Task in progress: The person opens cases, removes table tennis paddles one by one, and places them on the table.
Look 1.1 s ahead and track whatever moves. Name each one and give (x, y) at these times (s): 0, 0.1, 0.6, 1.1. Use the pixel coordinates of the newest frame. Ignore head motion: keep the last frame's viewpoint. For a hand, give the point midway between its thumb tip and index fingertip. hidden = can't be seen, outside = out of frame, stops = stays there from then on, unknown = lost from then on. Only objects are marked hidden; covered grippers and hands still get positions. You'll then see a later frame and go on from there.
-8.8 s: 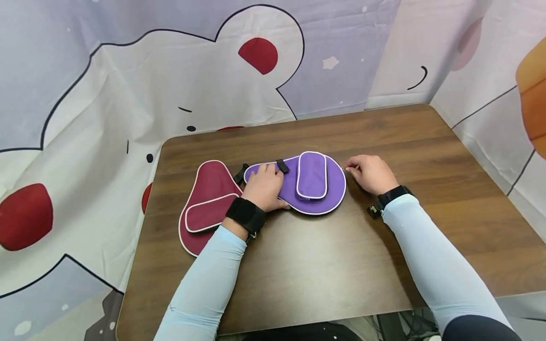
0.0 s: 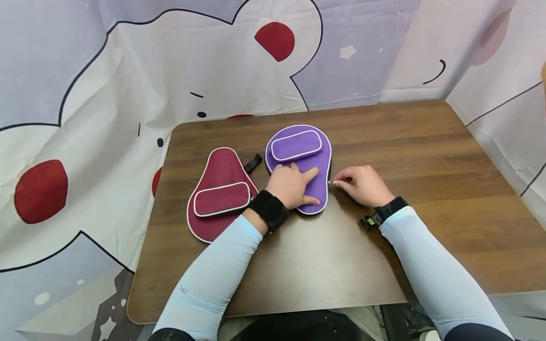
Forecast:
left hand: (319, 190) (318, 191) (321, 186) (321, 173)

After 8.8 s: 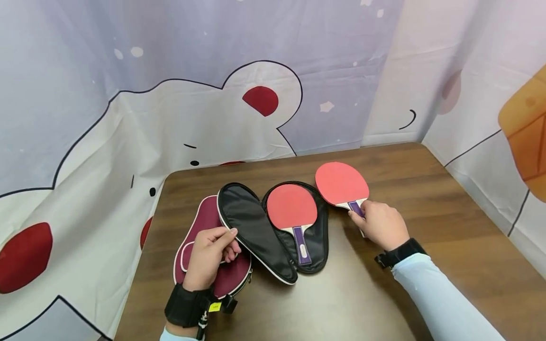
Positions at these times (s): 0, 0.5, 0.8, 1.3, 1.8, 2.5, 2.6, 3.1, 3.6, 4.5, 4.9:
purple paddle case: (271, 229) (262, 227) stops
red table tennis paddle: (345, 189) (370, 182) (390, 179) (412, 176) (416, 172) stops
red table tennis paddle: (293, 213) (293, 213) (293, 213) (293, 213) (293, 213) (293, 213) (293, 213) (293, 213) (293, 213) (282, 209) (280, 209)
right hand: (360, 218) (385, 210) (407, 207) (428, 203) (432, 197) (437, 196) (437, 196) (437, 197) (437, 192) (295, 242) (293, 240)

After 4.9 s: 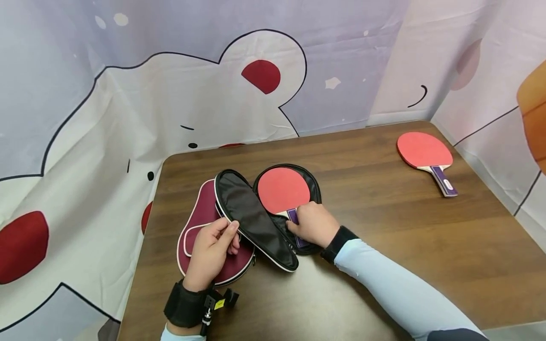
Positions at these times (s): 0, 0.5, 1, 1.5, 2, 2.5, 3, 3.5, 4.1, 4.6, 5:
purple paddle case: (266, 215) (266, 216) (267, 216) (268, 215) (268, 215) (268, 215) (268, 215) (268, 214) (272, 213) (275, 208) (275, 208)
red table tennis paddle: (286, 197) (290, 189) (304, 184) (317, 178) (332, 172) (347, 169) (362, 165) stops
left hand: (238, 233) (238, 235) (237, 234) (237, 234) (238, 234) (239, 232) (240, 233) (240, 229) (248, 225) (258, 222) (261, 220)
right hand: (297, 226) (304, 218) (318, 210) (330, 204) (345, 198) (358, 194) (375, 190) (376, 187) (317, 212) (269, 238) (273, 235)

